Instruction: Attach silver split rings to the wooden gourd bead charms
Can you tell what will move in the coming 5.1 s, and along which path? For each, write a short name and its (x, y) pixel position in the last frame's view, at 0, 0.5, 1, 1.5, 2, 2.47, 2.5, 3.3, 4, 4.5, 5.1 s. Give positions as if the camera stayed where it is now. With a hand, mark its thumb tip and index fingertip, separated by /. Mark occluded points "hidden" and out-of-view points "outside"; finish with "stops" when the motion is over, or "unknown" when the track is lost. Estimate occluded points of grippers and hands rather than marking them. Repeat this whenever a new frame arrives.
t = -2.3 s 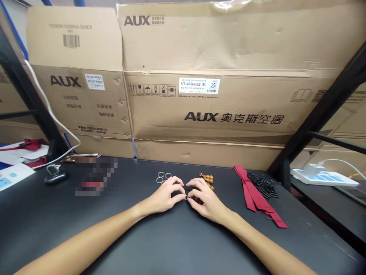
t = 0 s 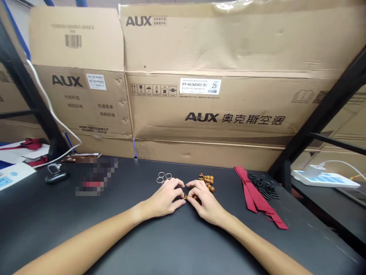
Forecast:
silver split ring: (184, 196) (183, 196) (183, 194) (175, 185) (170, 178) (167, 177) (167, 177) (163, 175) stops
wooden gourd bead charm: (193, 198) (193, 196) (195, 192) (197, 192) (201, 186) (203, 184) (204, 184) (208, 180) stops
left hand: (184, 201)/(184, 201) (184, 202)/(184, 201) (183, 197)/(182, 200) (176, 188)/(178, 178) (172, 181)/(172, 178) (167, 177)/(171, 173) (166, 177)/(170, 172) (183, 200)/(182, 182) stops
right hand: (190, 197)/(190, 201) (190, 195)/(191, 200) (193, 190)/(192, 193) (191, 192)/(194, 178) (194, 186)/(194, 178) (199, 180)/(195, 175) (199, 180)/(195, 175) (187, 205)/(184, 184) unknown

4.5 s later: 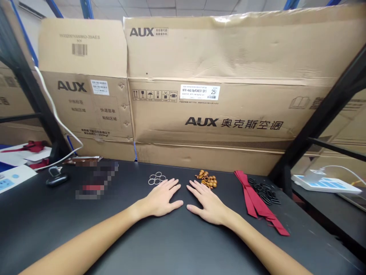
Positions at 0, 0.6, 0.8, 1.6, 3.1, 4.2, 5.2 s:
silver split ring: (163, 178) (163, 178) (163, 178) (163, 178) (181, 193) (180, 196) (184, 195)
wooden gourd bead charm: (208, 184) (208, 184) (208, 184) (208, 184) (196, 193) (194, 197) (194, 198)

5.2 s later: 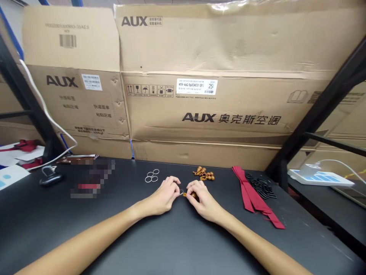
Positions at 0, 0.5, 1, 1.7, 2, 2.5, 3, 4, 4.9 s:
left hand: (177, 192)/(178, 197) (180, 191)/(179, 198) (180, 192)/(179, 199) (182, 205)/(180, 204) (181, 201)/(180, 201) (182, 202)/(180, 200) (181, 200)/(181, 199) (181, 200)/(181, 200) (182, 203)/(175, 205)
right hand: (189, 194)/(189, 198) (190, 192)/(190, 197) (189, 194)/(190, 197) (189, 194)/(190, 199) (188, 196)/(188, 199) (188, 194)/(190, 198) (188, 193)/(189, 199) (189, 194)/(189, 199) (190, 196)/(195, 204)

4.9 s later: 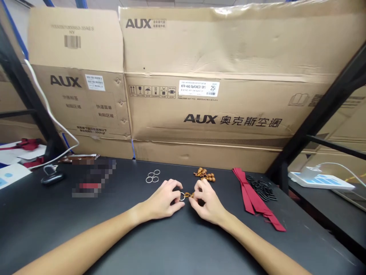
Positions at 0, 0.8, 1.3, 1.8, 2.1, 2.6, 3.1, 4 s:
silver split ring: (182, 196) (182, 170) stops
wooden gourd bead charm: (190, 196) (190, 170) stops
silver split ring: (155, 180) (155, 180) (155, 180) (155, 180) (155, 180) (155, 180) (156, 179) (177, 189)
wooden gourd bead charm: (210, 179) (210, 179) (210, 179) (210, 179) (210, 179) (210, 179) (206, 179) (202, 186)
left hand: (183, 204)/(177, 205) (180, 196)/(179, 186) (181, 199)/(181, 186) (181, 199)/(181, 186) (181, 199)/(181, 186) (181, 198)/(181, 186) (182, 198)/(178, 184) (179, 196)/(181, 188)
right hand: (191, 196)/(196, 205) (189, 195)/(188, 190) (186, 200)/(186, 186) (187, 200)/(186, 186) unknown

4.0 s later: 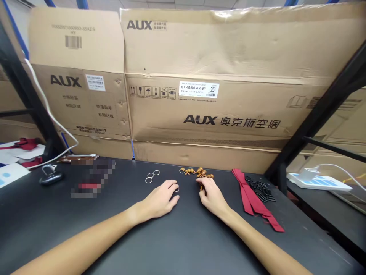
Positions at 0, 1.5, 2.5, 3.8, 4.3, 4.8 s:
silver split ring: (176, 189) (180, 194) (182, 196) stops
wooden gourd bead charm: (202, 187) (194, 197) (192, 199) stops
left hand: (178, 196)/(181, 189) (178, 192)/(177, 198) (181, 193)/(180, 201) (182, 203)/(178, 200) (181, 203)/(181, 202) (180, 199)/(181, 203)
right hand: (204, 191)/(195, 182) (190, 197)/(191, 198) (187, 197)/(188, 201) stops

